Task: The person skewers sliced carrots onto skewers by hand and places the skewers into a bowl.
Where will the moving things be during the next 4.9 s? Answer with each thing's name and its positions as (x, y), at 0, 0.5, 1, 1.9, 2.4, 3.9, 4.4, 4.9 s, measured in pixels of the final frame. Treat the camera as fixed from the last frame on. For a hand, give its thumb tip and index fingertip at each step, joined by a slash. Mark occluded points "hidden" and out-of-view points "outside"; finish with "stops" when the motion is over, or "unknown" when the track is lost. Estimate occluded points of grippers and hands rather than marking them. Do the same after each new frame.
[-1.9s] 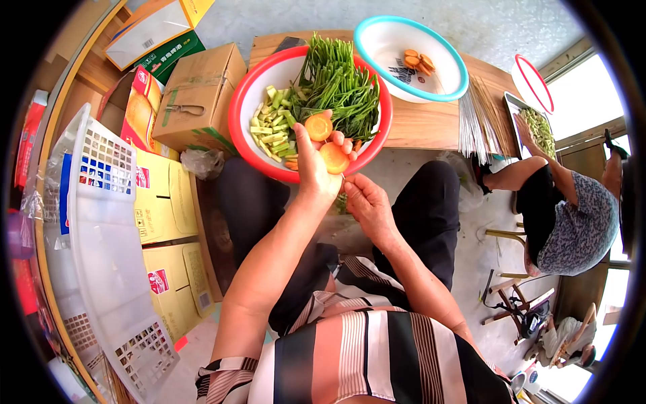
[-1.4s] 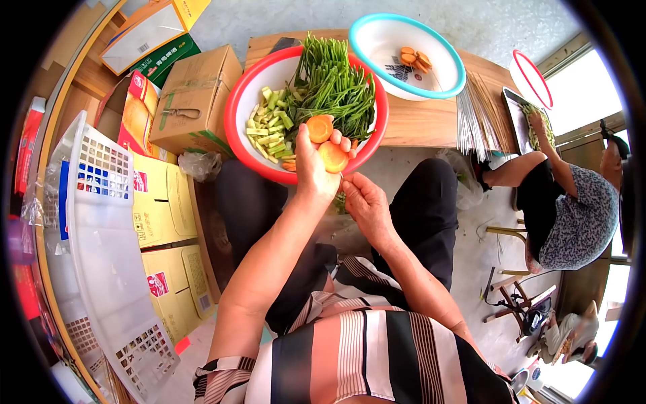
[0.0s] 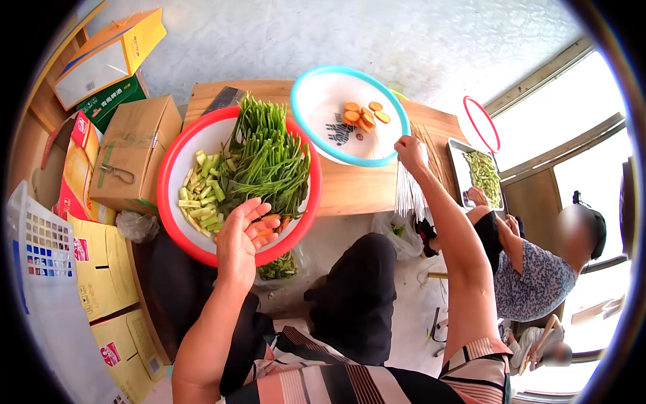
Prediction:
thin metal skewer: hidden hidden hidden (408, 205) (413, 251) (223, 235) (248, 273) (363, 249)
left hand: (239, 209)/(257, 202) (244, 210)/(263, 207) (259, 214)/(274, 213) (263, 212)/(276, 213) (283, 222)/(297, 225) (164, 220)/(168, 202) (250, 247)/(262, 244) (260, 227)/(258, 226)
right hand: (395, 145)/(396, 147) (394, 143)/(398, 145) (406, 217)/(406, 221) (408, 216)/(404, 219) (411, 266)/(405, 270) (233, 253)/(232, 262) (281, 225)/(269, 221) (355, 255)/(338, 245)

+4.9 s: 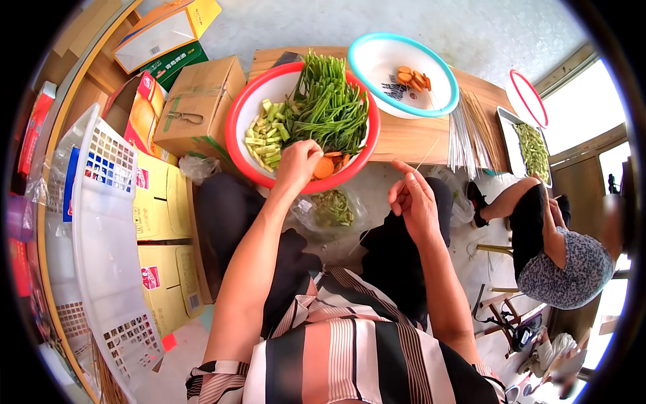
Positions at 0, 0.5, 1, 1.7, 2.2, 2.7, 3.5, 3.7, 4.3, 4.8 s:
thin metal skewer: (416, 170) (406, 210) (349, 212) (339, 219) (338, 219) (338, 220) (339, 220) (337, 218) (338, 211) (338, 203)
large round carrot slice: (323, 168) (329, 161) (305, 139) (295, 148) (296, 148) (297, 149) (303, 151) (306, 154) (311, 154) (317, 158)
left hand: (323, 154)/(321, 154) (329, 159)/(324, 156) (297, 127)/(309, 129) (274, 128)/(306, 134) unknown
right hand: (409, 173)/(394, 166) (410, 195)/(398, 189) (351, 213)/(339, 206) (334, 205)/(320, 198) (332, 207)/(321, 201) (332, 208)/(319, 202) (332, 205)/(319, 199) (331, 202)/(317, 197) (327, 190)/(315, 188) (328, 185)/(319, 184)

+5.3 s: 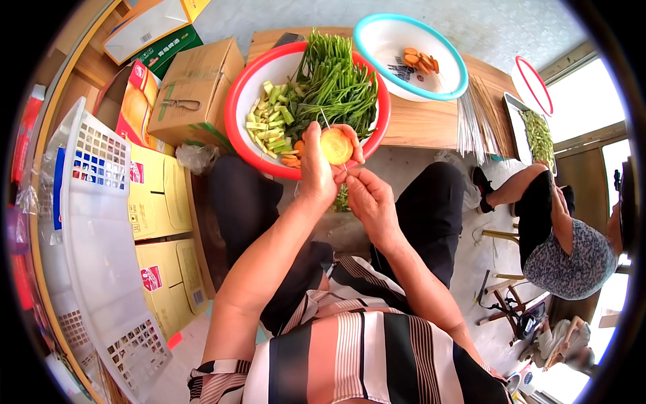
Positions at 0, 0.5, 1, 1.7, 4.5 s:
thin metal skewer: (351, 182) (383, 183) (401, 191) (393, 198) hidden
large round carrot slice: (335, 145) (375, 152) (396, 162) (385, 167) hidden
small round carrot slice: hidden hidden hidden (339, 118) (316, 126)
left hand: (314, 122)/(350, 139) (316, 112)/(333, 113) (339, 140)/(338, 135) (331, 112)/(333, 117) (301, 113)/(326, 117)
right hand: (349, 180)/(340, 183) (382, 174)/(371, 178) (400, 183)/(391, 185) (393, 187)/(382, 192) unknown

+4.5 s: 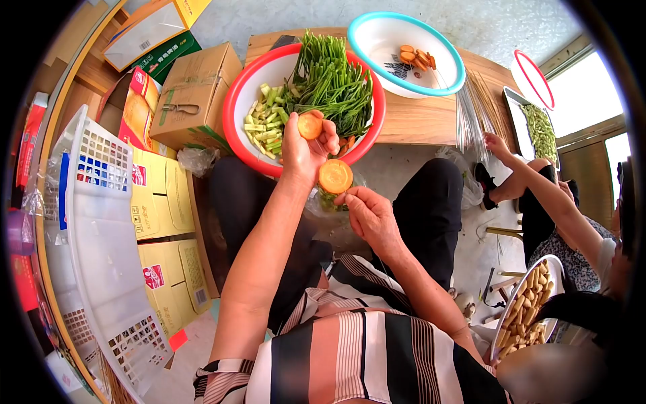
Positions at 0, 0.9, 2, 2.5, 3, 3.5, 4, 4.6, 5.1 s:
thin metal skewer: hidden (350, 204) (350, 192) (350, 192) (347, 194) (346, 200) (350, 198) (346, 192) (355, 181)
large round carrot slice: hidden (331, 167) (328, 163) (334, 157) (331, 161) (329, 168) (332, 168) (330, 161) (336, 149)
small round carrot slice: (309, 125) (313, 128) (305, 134) (319, 126) (316, 130) (307, 130) (308, 132) (315, 135) (322, 118)
left hand: (294, 114)/(318, 117) (298, 117)/(323, 120) (286, 111)/(325, 131) (291, 108)/(337, 104) (291, 106)/(325, 115) (281, 110)/(311, 117) (289, 117)/(312, 122) (295, 117)/(317, 125) (321, 116)/(333, 113)

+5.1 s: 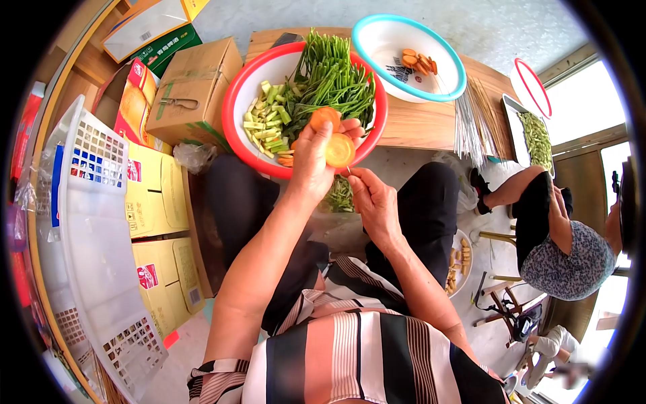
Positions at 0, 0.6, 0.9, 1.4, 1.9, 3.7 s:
thin metal skewer: (357, 184) (351, 181) (361, 165) (446, 79) (449, 71) hidden
large round carrot slice: (338, 150) (318, 140) (335, 126) (430, 56) (438, 60) (436, 67)
small round carrot slice: (325, 119) (302, 115) (322, 99) (421, 40) (435, 53) (433, 60)
left hand: (327, 118)/(338, 115) (289, 109)/(314, 103) (287, 110)/(310, 102) (319, 113)/(338, 112) (332, 113)/(351, 118) unknown
right hand: (355, 180)/(351, 176) (369, 204)/(367, 198) (377, 194)/(374, 191) (460, 99)/(456, 100) (451, 76)/(449, 78) (459, 156)/(458, 160)

